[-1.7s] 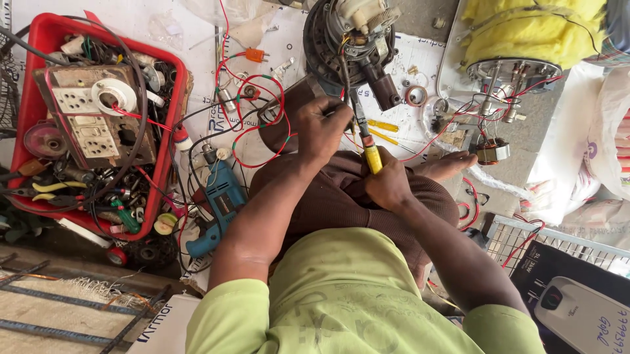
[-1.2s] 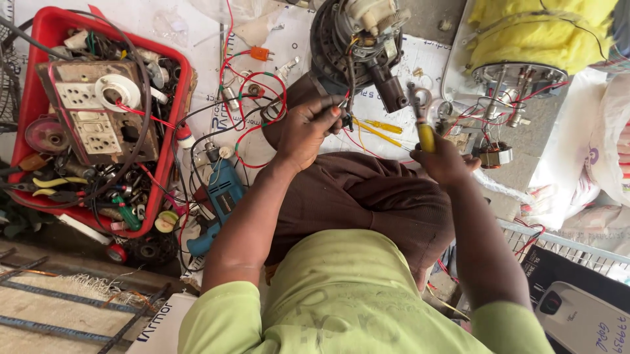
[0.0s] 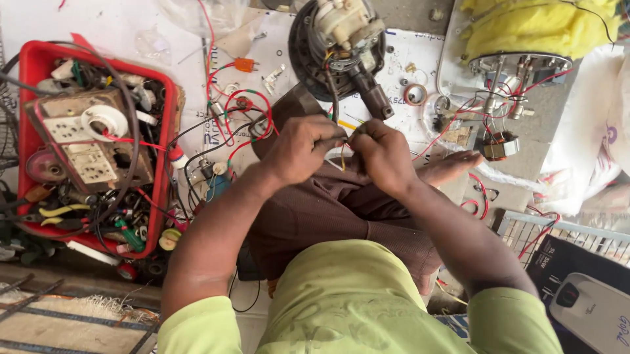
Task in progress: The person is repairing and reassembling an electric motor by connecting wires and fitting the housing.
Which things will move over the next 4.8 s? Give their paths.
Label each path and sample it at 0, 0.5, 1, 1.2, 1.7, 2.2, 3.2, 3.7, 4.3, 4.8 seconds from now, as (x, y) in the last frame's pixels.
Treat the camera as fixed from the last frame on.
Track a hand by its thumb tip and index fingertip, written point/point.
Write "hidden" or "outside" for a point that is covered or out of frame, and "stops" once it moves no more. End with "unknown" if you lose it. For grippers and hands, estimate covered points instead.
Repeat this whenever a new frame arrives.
black motor cable with thin lead wires: (341, 136) (339, 129) (340, 123) (338, 118) (343, 120) (345, 130) (346, 118) (350, 118) stops
small pale yellow insulating sleeve: hidden hidden hidden hidden hidden (428, 82) (362, 110) hidden hidden hidden
left hand: (337, 143)/(344, 136) (342, 137)/(346, 130) (341, 127)/(345, 118) (336, 128)/(340, 117) (339, 132)/(339, 123) (342, 137)/(342, 126) (354, 118)/(349, 112) (356, 120)/(352, 108) (355, 125)/(352, 113) (357, 125)/(355, 112)
right hand: (357, 138)/(355, 143) (418, 103)/(414, 109) (408, 98)/(410, 95) (418, 69)/(422, 63) (416, 74)/(420, 71) (438, 75)/(434, 67) (377, 104)/(373, 94) (367, 105)/(372, 110) (369, 114)/(374, 123) (368, 115)/(380, 130)

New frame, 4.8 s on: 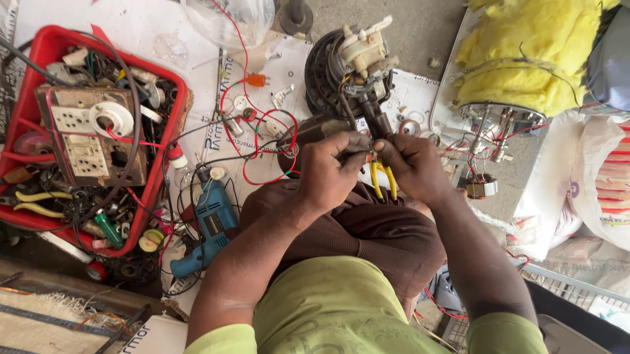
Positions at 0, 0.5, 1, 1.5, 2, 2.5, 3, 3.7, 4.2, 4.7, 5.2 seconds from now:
yellow-handled combination pliers: (380, 173) (380, 173) (380, 173) (380, 173) (384, 165) (438, 186) (396, 188) (387, 182) (400, 175) (397, 179) (395, 180)
black motor cable with thin lead wires: (361, 150) (363, 148) (363, 149) (367, 146) (358, 139) (363, 138) (362, 142) (359, 136) (371, 140) stops
small pale yellow insulating sleeve: hidden (378, 152) (374, 146) (371, 140) (367, 134) (374, 134) hidden hidden hidden hidden hidden
left hand: (368, 154)/(368, 142) (368, 154)/(367, 143) (368, 154)/(368, 144) (375, 154)/(374, 137) (361, 143)/(364, 132) (370, 142)/(368, 133) (372, 149)/(371, 139) (370, 143)/(370, 138) (379, 148)/(381, 141) stops
right hand: (378, 147)/(386, 162) (388, 154)/(382, 147) (381, 134)/(384, 170) (386, 148)/(382, 142) (372, 186)/(380, 179) (421, 225)/(421, 213) (385, 213)/(385, 196) (383, 207)/(381, 191) (387, 208)/(389, 189) (396, 224)/(402, 163) (394, 212)/(397, 162)

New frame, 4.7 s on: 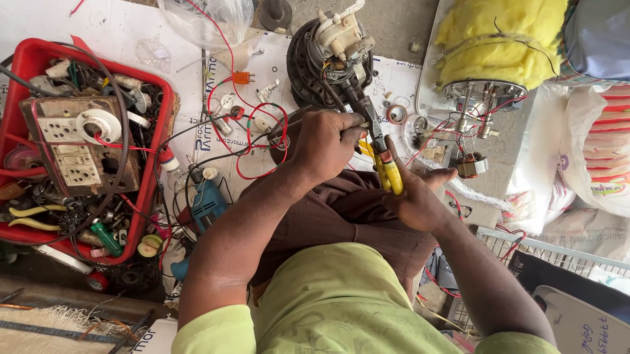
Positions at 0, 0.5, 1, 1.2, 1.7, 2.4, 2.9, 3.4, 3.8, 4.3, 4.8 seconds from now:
yellow-handled combination pliers: (385, 158) (383, 159) (383, 157) (384, 158) (384, 159) (391, 157) (388, 169) (380, 180) (393, 187) (382, 177) (388, 169)
black motor cable with thin lead wires: (355, 122) (354, 123) (354, 123) (354, 123) (354, 124) (354, 117) (354, 120) (352, 137) (349, 143) (345, 135) (346, 125)
left hand: (363, 129)/(366, 120) (365, 129)/(367, 120) (364, 130)/(363, 121) (363, 130)/(364, 122) (363, 130)/(364, 124) (363, 122)/(363, 114) (365, 132)/(364, 121) (373, 147)/(369, 133) (368, 158)/(366, 142) (366, 152)/(365, 133) (363, 141)/(363, 125)
right hand: (388, 203)/(389, 142) (385, 192)/(384, 143) (385, 196)/(384, 148) (387, 198)/(392, 139) (391, 194)/(391, 135) (383, 199)/(382, 171) (385, 197)/(395, 152) (352, 210)/(395, 165) (382, 214)/(392, 189) (379, 197)/(384, 191) (386, 199)/(388, 186)

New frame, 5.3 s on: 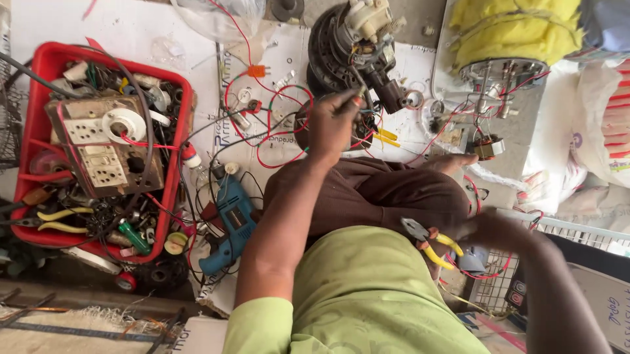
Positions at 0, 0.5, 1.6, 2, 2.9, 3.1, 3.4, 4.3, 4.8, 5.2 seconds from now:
yellow-handled combination pliers: (429, 242) (429, 242) (429, 242) (429, 242) (429, 242) (429, 242) (429, 242) (427, 237) (444, 167) (428, 133)
black motor cable with thin lead wires: (360, 97) (357, 104) (376, 87) (381, 83) (390, 100) (390, 100) (389, 98) (391, 88) (391, 87) (383, 89)
small pale yellow insulating sleeve: (360, 92) (340, 93) (357, 84) (357, 84) (357, 84) (357, 84) (357, 84) (357, 84) hidden hidden
small pale yellow insulating sleeve: hidden hidden hidden (420, 73) (414, 92) (413, 94) (413, 93) (414, 85) (410, 83) (404, 89)
left hand: (359, 100)/(361, 92) (341, 102)/(342, 95) (393, 96)/(395, 90) (405, 85)/(408, 79) (414, 93)/(412, 89) (413, 95)/(413, 91) (412, 96)/(413, 92) (407, 94)/(411, 87) (403, 92)/(408, 90) (403, 94)/(408, 92)
right hand: (446, 234)/(448, 224) (381, 152)/(383, 144) (403, 74)/(413, 73) (430, 68)/(421, 63) (427, 83)/(417, 79) (428, 87)/(417, 86) (423, 92)/(414, 93) (448, 246)/(448, 244) (446, 201)/(442, 189) (421, 163)/(419, 151)

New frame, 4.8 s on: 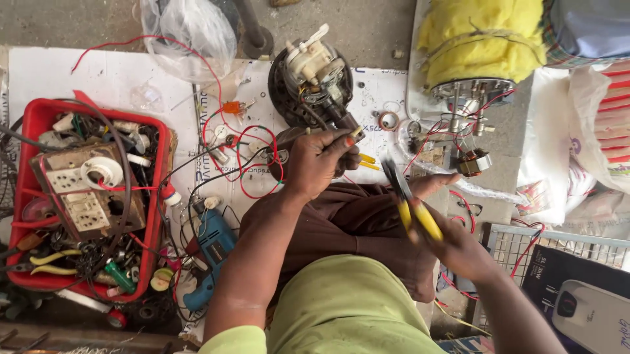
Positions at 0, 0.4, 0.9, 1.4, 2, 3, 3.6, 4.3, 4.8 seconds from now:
yellow-handled combination pliers: (409, 204) (383, 175) (379, 175) (377, 177) (371, 171) (373, 165) (381, 166) (367, 166) (369, 170)
black motor cable with thin lead wires: (340, 136) (331, 138) (333, 140) (331, 138) (335, 137) (330, 127) (330, 127) (329, 132) (329, 132)
small pale yellow insulating sleeve: (357, 131) (351, 137) (351, 137) (351, 136) hidden (350, 118) hidden hidden hidden
left hand: (351, 140)/(358, 137) (350, 143)/(357, 140) (349, 144)/(354, 140) (347, 143)/(354, 138) (353, 140)/(358, 134) (344, 125)/(351, 119) (349, 129)/(354, 122) (345, 134)/(350, 126) (343, 134)/(348, 129)
right hand: (415, 238)/(412, 224) (380, 205)/(379, 191) (371, 204)/(395, 159) (373, 204)/(386, 161) (376, 198)/(376, 174) (378, 196)/(379, 147) (390, 197)/(388, 143) (369, 194)/(372, 179) (376, 201)/(376, 169)

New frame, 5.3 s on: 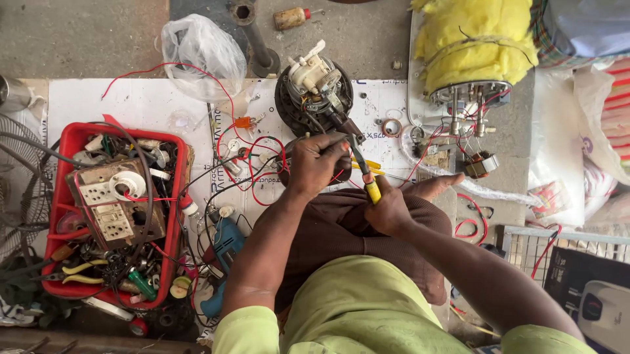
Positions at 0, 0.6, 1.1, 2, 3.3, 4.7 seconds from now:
yellow-handled combination pliers: (368, 179) (406, 259) stops
black motor cable with thin lead wires: (332, 142) (310, 131) (323, 135) hidden hidden hidden
silver cylindrical capacitor: hidden (321, 159) (359, 170) (366, 95) (364, 117) (370, 131)
left hand: (348, 145)/(351, 139) (307, 139)/(313, 136) (286, 147)/(284, 134) (356, 124)/(353, 97) (356, 134)/(351, 115) (370, 146)/(362, 120)
right hand: (371, 207)/(372, 189) (416, 228)/(408, 218) (349, 186)/(351, 160) (422, 113)/(423, 112) (386, 116)/(374, 95) (388, 125)/(378, 115)

